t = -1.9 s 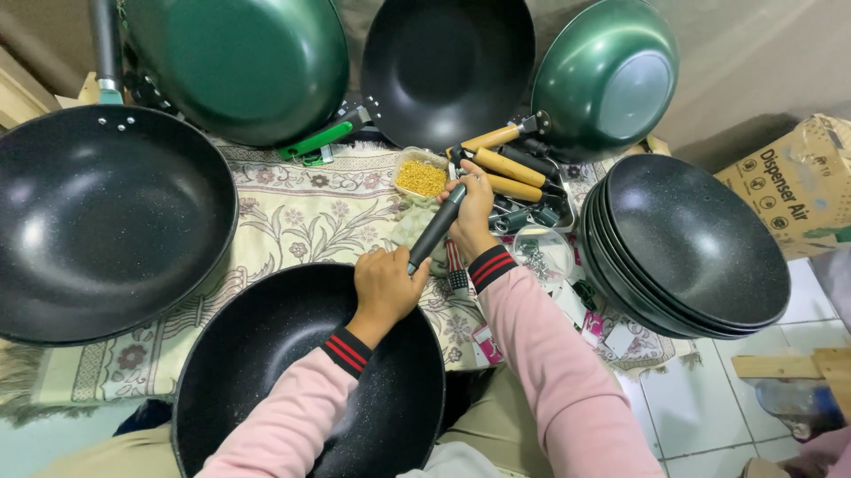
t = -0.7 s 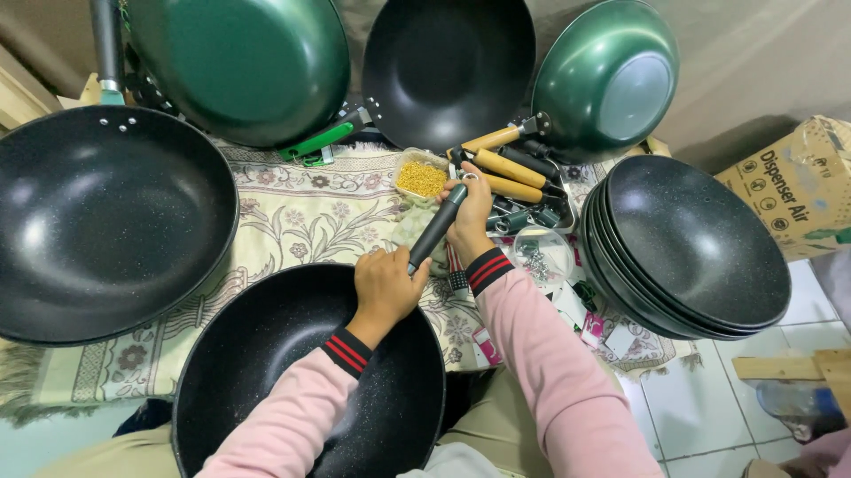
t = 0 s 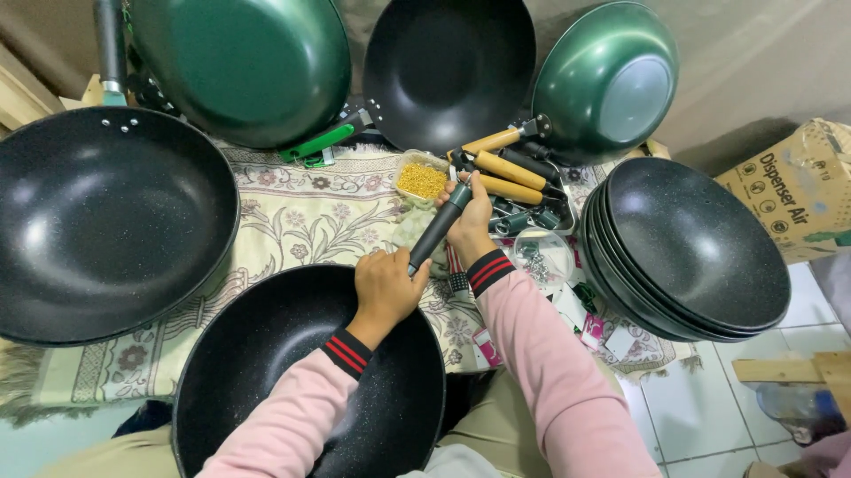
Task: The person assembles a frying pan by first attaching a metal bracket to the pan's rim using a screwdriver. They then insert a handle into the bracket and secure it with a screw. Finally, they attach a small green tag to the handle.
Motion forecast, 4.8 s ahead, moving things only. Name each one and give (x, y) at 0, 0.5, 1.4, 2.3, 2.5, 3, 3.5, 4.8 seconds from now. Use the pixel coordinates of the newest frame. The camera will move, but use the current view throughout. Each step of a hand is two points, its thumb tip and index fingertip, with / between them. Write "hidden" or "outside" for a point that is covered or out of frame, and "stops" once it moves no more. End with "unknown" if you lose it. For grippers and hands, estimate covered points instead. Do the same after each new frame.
right hand: (480, 172)/(463, 174) (486, 171)/(470, 169) (468, 179)/(466, 170) (465, 171)/(466, 176) (460, 178)/(467, 170) (479, 178)/(454, 162) stops

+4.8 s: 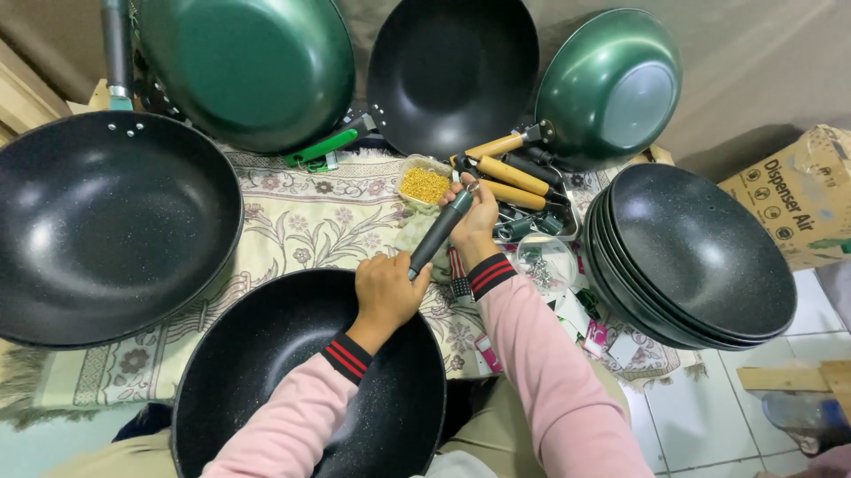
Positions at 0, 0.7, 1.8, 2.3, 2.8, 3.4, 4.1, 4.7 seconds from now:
right hand: (479, 180)/(467, 176) (458, 180)/(472, 184) (463, 185)/(479, 192) (486, 178)/(465, 174) (463, 175)/(468, 195) (484, 174)/(457, 178) (490, 170)/(456, 180) (479, 169)/(463, 185)

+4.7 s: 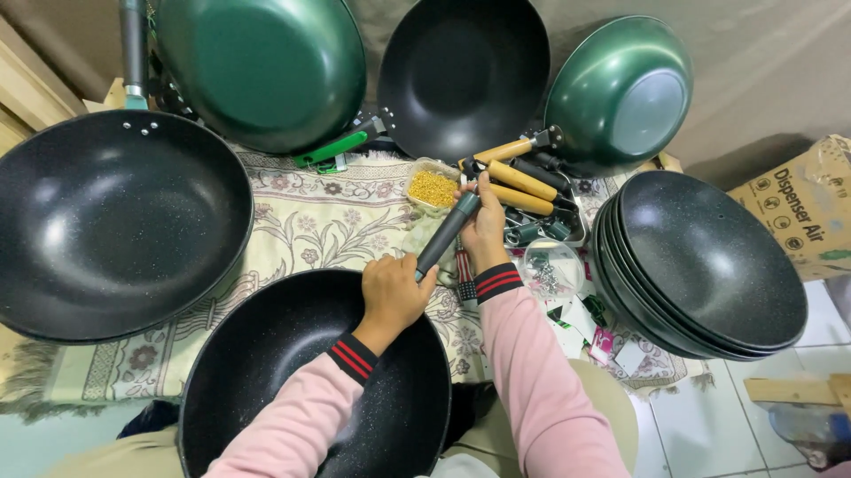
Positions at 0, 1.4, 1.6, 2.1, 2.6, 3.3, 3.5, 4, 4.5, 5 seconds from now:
right hand: (489, 171)/(473, 188) (476, 177)/(485, 191) (490, 185)/(465, 174) (481, 179)/(482, 198) (487, 185)/(462, 177) (487, 181)/(481, 191) (483, 177)/(483, 192) (471, 176)/(482, 196) (496, 172)/(468, 190) (493, 185)/(475, 183)

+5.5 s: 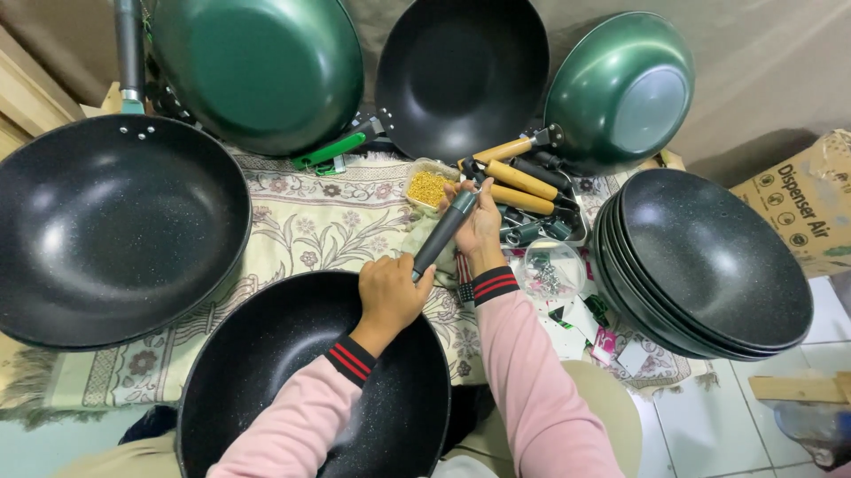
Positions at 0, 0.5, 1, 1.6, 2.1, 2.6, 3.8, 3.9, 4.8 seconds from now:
black speckled wok with dark grey handle: (314, 385) (314, 386) (314, 386) (314, 386) (314, 385) (314, 386) (316, 383) (315, 382) (322, 339)
dark green handle end cap with metal ring: (467, 200) (467, 200) (467, 200) (465, 201) (464, 200) (465, 200) (466, 199) (465, 199) (477, 175)
left hand: (435, 265)/(410, 274) (435, 268)/(409, 275) (437, 267)/(409, 276) (437, 265)/(409, 276) (436, 266)/(409, 276) (437, 266)/(409, 276) (438, 265)/(409, 273) (438, 265)/(410, 273) (442, 238)/(417, 243)
right hand: (494, 179)/(471, 186) (494, 179)/(464, 177) (498, 175)/(476, 187) (494, 173)/(474, 188) (494, 173)/(475, 188) (495, 171)/(475, 188) (491, 171)/(478, 189) (490, 172)/(476, 188) (457, 180)/(496, 166)

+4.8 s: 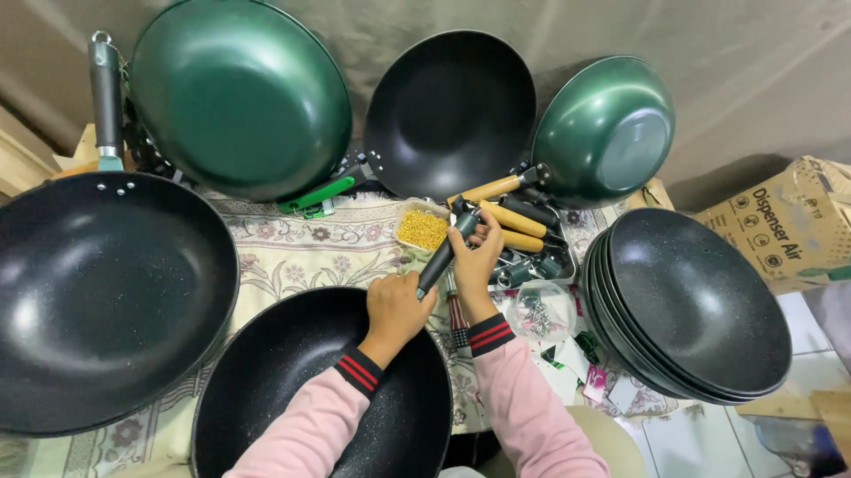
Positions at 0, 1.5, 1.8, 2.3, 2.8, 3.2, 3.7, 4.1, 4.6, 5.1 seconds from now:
black speckled wok with dark grey handle: (323, 396) (334, 375) stops
tiny gold safety pin: hidden hidden hidden (418, 243) (431, 277) (443, 272) (480, 272) (481, 277) (482, 294) hidden
left hand: (438, 285)/(413, 291) (405, 226)/(406, 228) (414, 222)/(412, 220) (415, 232)/(413, 230) (412, 276)/(408, 260) (408, 282)/(408, 267) (462, 308)/(459, 302) (478, 284)/(485, 279) (475, 292)/(472, 295) (476, 299)/(471, 305)
right hand: (449, 226)/(486, 210) (420, 217)/(426, 225) (424, 232)/(426, 224) (427, 253)/(427, 250) (441, 284)/(436, 278) (455, 276)/(450, 271) (482, 268)/(481, 264) (486, 280)/(489, 276) (488, 302)/(489, 304) (484, 308)/(486, 312)

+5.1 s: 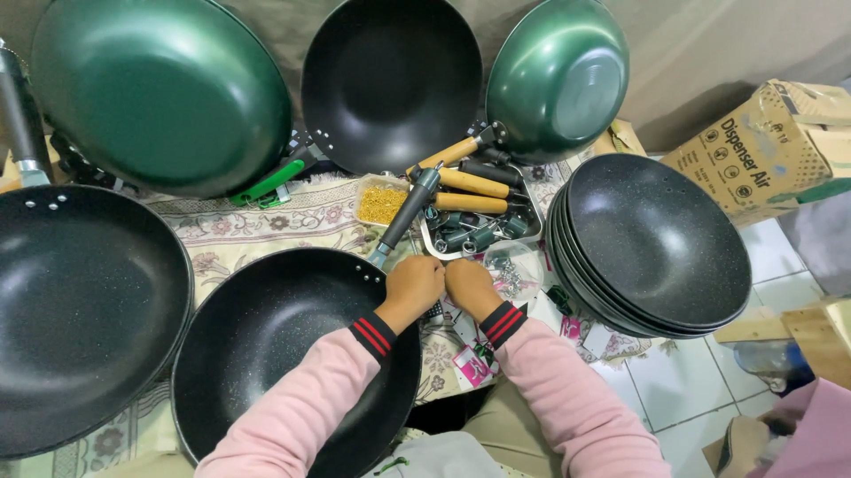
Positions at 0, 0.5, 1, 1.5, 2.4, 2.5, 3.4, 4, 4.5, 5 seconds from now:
small green and black tag: hidden hidden hidden hidden (354, 269) (342, 274) (339, 287) stops
tiny gold safety pin: hidden hidden hidden hidden hidden hidden hidden (352, 292) (357, 288) (360, 265)
left hand: (441, 270)/(438, 277) (437, 265)/(436, 269) (435, 262)/(438, 264) (423, 258)/(431, 256) (345, 276)/(360, 273) (334, 279)/(349, 277) (342, 299)/(345, 299) stops
right hand: (454, 278)/(457, 282) (455, 274)/(458, 277) (449, 269)/(451, 279) (454, 259)/(461, 263) (369, 274)/(368, 284) (363, 279)/(357, 289) (341, 295)/(343, 294) (360, 297)/(351, 278) (365, 288)/(363, 276) (369, 269)/(367, 253)

